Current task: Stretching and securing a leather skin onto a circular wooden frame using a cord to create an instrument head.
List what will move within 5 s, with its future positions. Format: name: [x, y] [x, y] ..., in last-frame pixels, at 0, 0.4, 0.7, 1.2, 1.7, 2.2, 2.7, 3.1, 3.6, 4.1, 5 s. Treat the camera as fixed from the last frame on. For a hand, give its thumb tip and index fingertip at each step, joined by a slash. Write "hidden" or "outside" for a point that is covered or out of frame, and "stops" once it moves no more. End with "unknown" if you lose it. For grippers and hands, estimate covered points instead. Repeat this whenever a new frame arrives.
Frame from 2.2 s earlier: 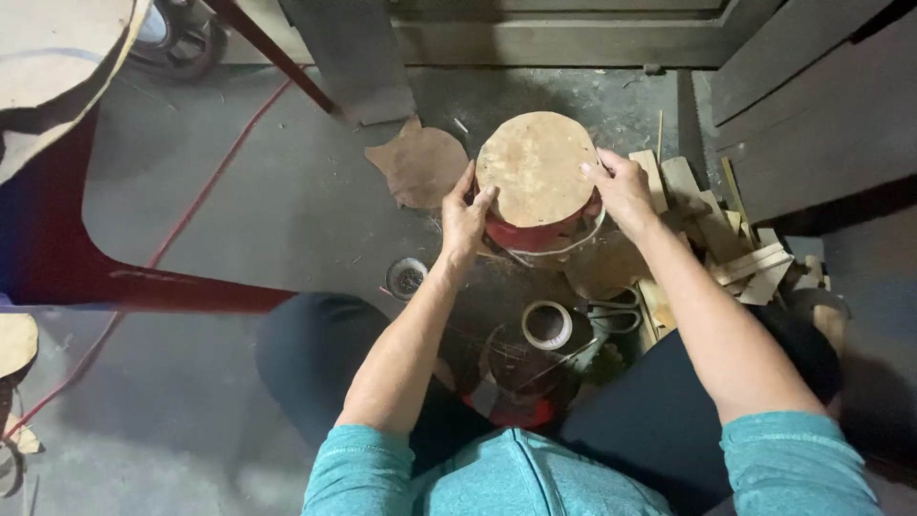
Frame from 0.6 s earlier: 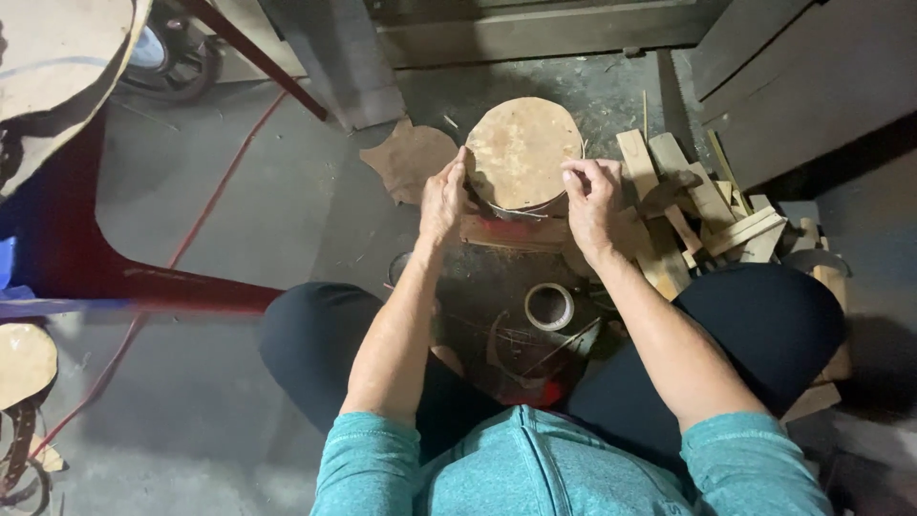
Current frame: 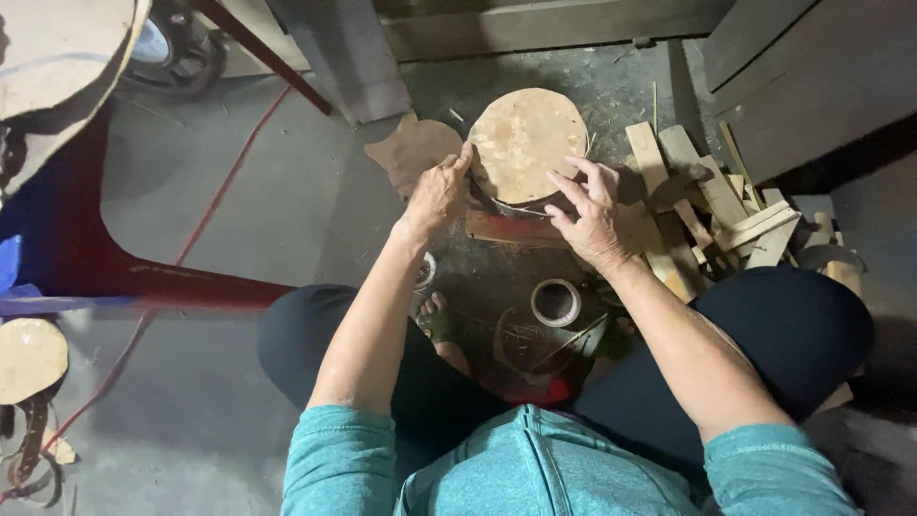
long perforated leather strip: [519, 211] [519, 208] [522, 207] [522, 207] [518, 226] [519, 236] stops
left hand: [455, 193]/[471, 144] [472, 176]/[488, 167] [474, 183]/[488, 193] [486, 203]/[505, 185] [485, 213]/[497, 196] [486, 210]/[485, 200] [505, 203]/[499, 196] [506, 201]/[497, 195] [503, 199]/[534, 177] [538, 219]/[536, 176] [563, 179]/[563, 127]
right hand: [542, 206]/[543, 172] [543, 205]/[551, 173] [544, 202]/[551, 171] [544, 205]/[553, 169] [543, 204]/[554, 169] [545, 197]/[556, 170] [540, 199]/[553, 170] [551, 210]/[554, 167] [552, 208]/[556, 164] [564, 206]/[556, 166] [566, 215]/[596, 160]

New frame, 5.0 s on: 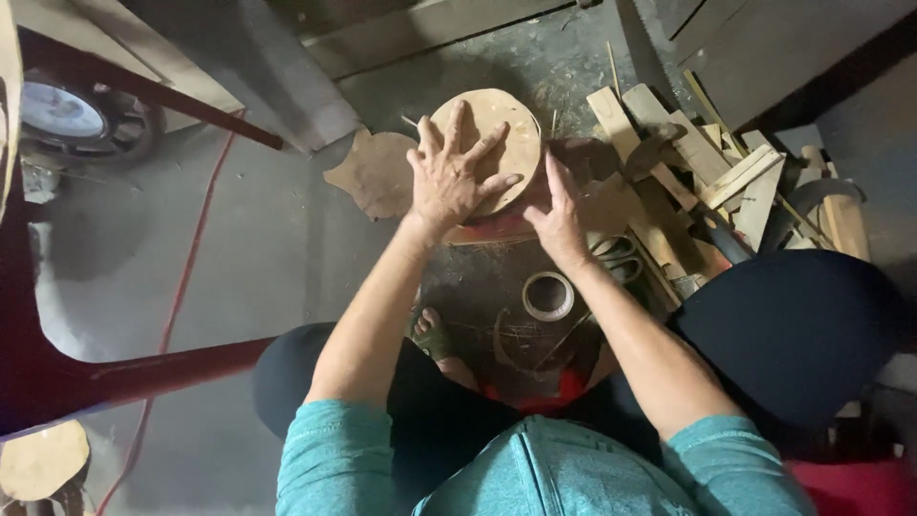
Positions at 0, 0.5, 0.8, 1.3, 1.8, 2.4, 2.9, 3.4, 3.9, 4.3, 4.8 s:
round tan leather drum skin: [483, 149] [473, 152] [469, 148] stops
left hand: [517, 178]/[504, 125] [512, 169]/[530, 125] [519, 192]/[535, 130] [519, 175]/[528, 136] [513, 191]/[531, 138] [534, 180]/[530, 138] [542, 200]/[534, 133] [515, 196]/[519, 125] [399, 178]/[361, 171] [437, 196]/[455, 211] [443, 199]/[439, 211]
right hand: [529, 211]/[545, 152] [522, 202]/[538, 166] [523, 202]/[537, 174] [541, 228]/[528, 222] [539, 223]/[532, 217] [529, 198]/[533, 166] [534, 195]/[534, 163] [531, 186]/[530, 119] [528, 177]/[506, 145] [524, 179]/[500, 149] [524, 179]/[499, 157]

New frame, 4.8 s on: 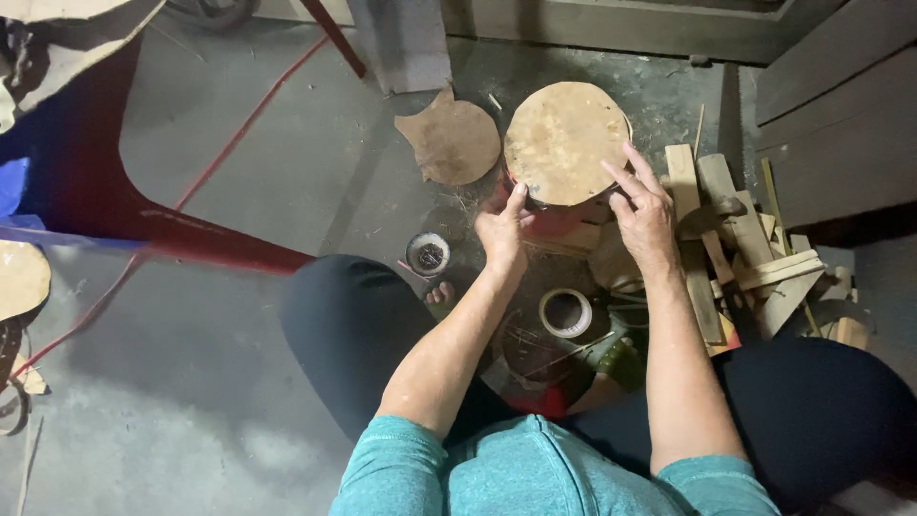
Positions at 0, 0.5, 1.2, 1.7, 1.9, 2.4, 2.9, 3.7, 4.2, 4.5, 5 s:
long perforated leather strip: [559, 248] [559, 248] [559, 248] [559, 248] [559, 248] [559, 248] [559, 248] [586, 219] [570, 237] stops
left hand: [522, 184]/[505, 195] [525, 177]/[498, 163] [595, 170]/[560, 118] [603, 164]/[572, 108] [601, 167]/[569, 113] [604, 168]/[570, 111] [601, 171]/[567, 118] [597, 174]/[569, 117] [599, 175]/[570, 118] [600, 175]/[571, 115] [554, 178]/[554, 87]
right hand: [613, 194]/[601, 164] [611, 196]/[602, 168] [615, 202]/[622, 155] [641, 139]/[625, 148] [649, 142]/[631, 144] [614, 123]/[611, 94] [648, 131]/[634, 111] [589, 226]/[595, 224] [590, 217]/[646, 181] [592, 219]/[637, 168] [594, 219]/[646, 167]

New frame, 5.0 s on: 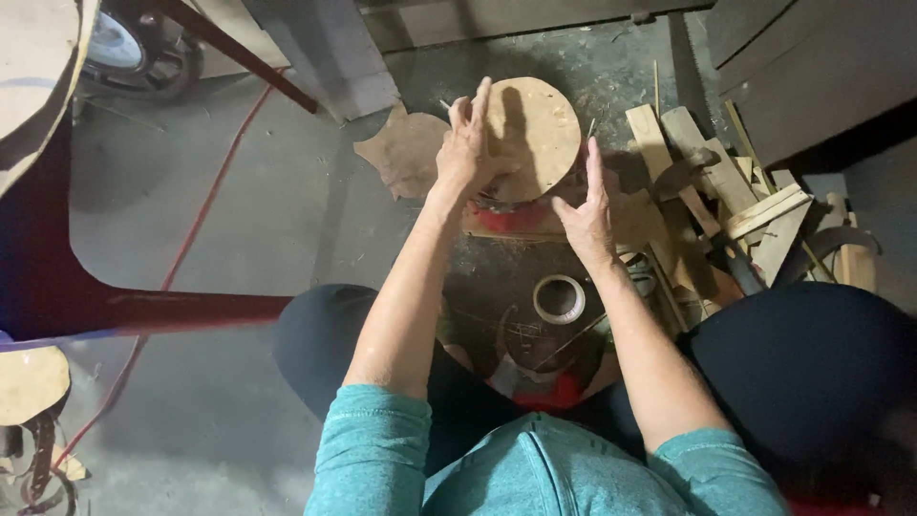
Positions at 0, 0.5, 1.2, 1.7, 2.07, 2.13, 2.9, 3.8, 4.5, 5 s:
long perforated leather strip: [516, 236] [516, 236] [516, 236] [516, 236] [516, 236] [516, 236] [516, 236] [516, 236] [547, 203] [528, 216]
left hand: [509, 170]/[486, 81] [522, 169]/[465, 108] [484, 119]/[470, 115] [482, 117]/[477, 114] [489, 116]/[486, 97] [495, 120]/[492, 93] [557, 167]/[546, 105] [489, 172]/[448, 123] stops
right hand: [555, 203]/[591, 142] [562, 195]/[597, 133] [544, 180]/[579, 161] [571, 181]/[587, 159] [568, 183]/[583, 147] [567, 185]/[583, 145] [573, 176]/[574, 141] [561, 165]/[576, 136] [584, 181]/[596, 165] [610, 163]/[602, 170]

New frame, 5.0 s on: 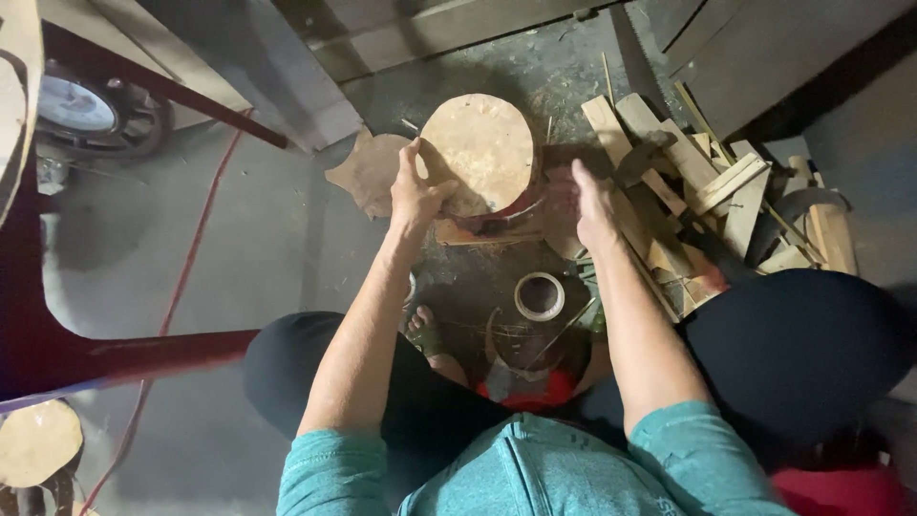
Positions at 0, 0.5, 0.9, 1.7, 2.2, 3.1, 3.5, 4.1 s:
long perforated leather strip: [494, 222] [503, 229] [503, 235] [501, 229] [494, 224] [462, 229] [398, 182] [442, 26]
left hand: [453, 179]/[413, 138] [457, 184]/[415, 139] [453, 186]/[417, 147] [460, 184]/[419, 140] [462, 182]/[421, 139] [424, 159]/[405, 164] [407, 185]/[425, 191] [397, 100]/[402, 82]
right hand: [576, 158]/[572, 165] [541, 163]/[554, 158] [558, 193]/[559, 174] [595, 156]/[562, 160] [569, 193]/[574, 211] [518, 228]/[534, 233] [481, 260]/[485, 257] [514, 247]/[507, 237]

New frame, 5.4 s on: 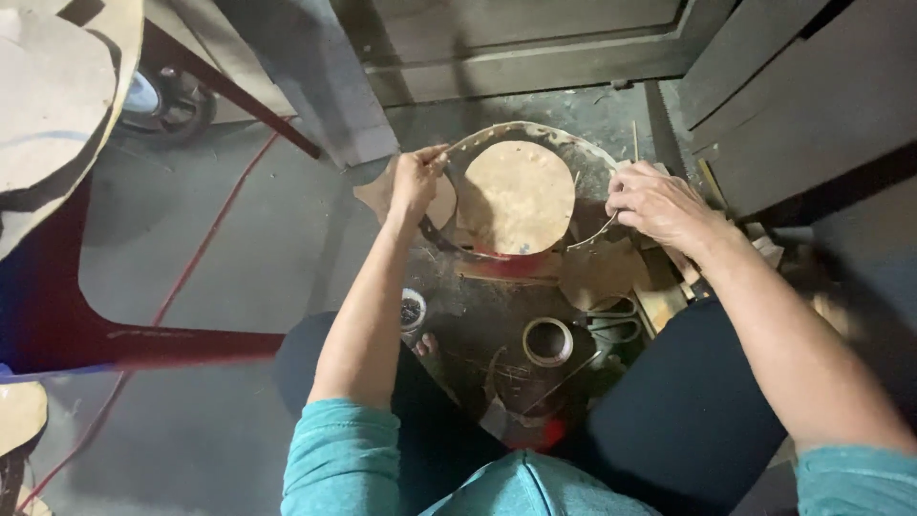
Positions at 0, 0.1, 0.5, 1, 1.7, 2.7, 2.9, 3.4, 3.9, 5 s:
long perforated leather strip: [523, 126] [521, 134] [578, 226] [528, 253] [499, 250] [504, 247] [503, 243] [520, 244] [525, 238] [526, 233]
left hand: [441, 161]/[444, 152] [443, 170]/[447, 163] [448, 197]/[451, 187] [466, 218]/[456, 194] [470, 215]/[461, 199] [501, 228]/[467, 212] [500, 227]/[469, 215] [501, 226]/[464, 216] [499, 227]/[460, 218] [503, 225]/[458, 209]
right hand: [617, 216]/[621, 220] [615, 222]/[617, 223] [586, 236]/[586, 234] [553, 233]/[568, 235] [520, 230]/[531, 240] [509, 229]/[529, 234] [506, 229]/[526, 235] [582, 254]/[586, 202] [579, 236]/[579, 230] [577, 228]/[576, 214]

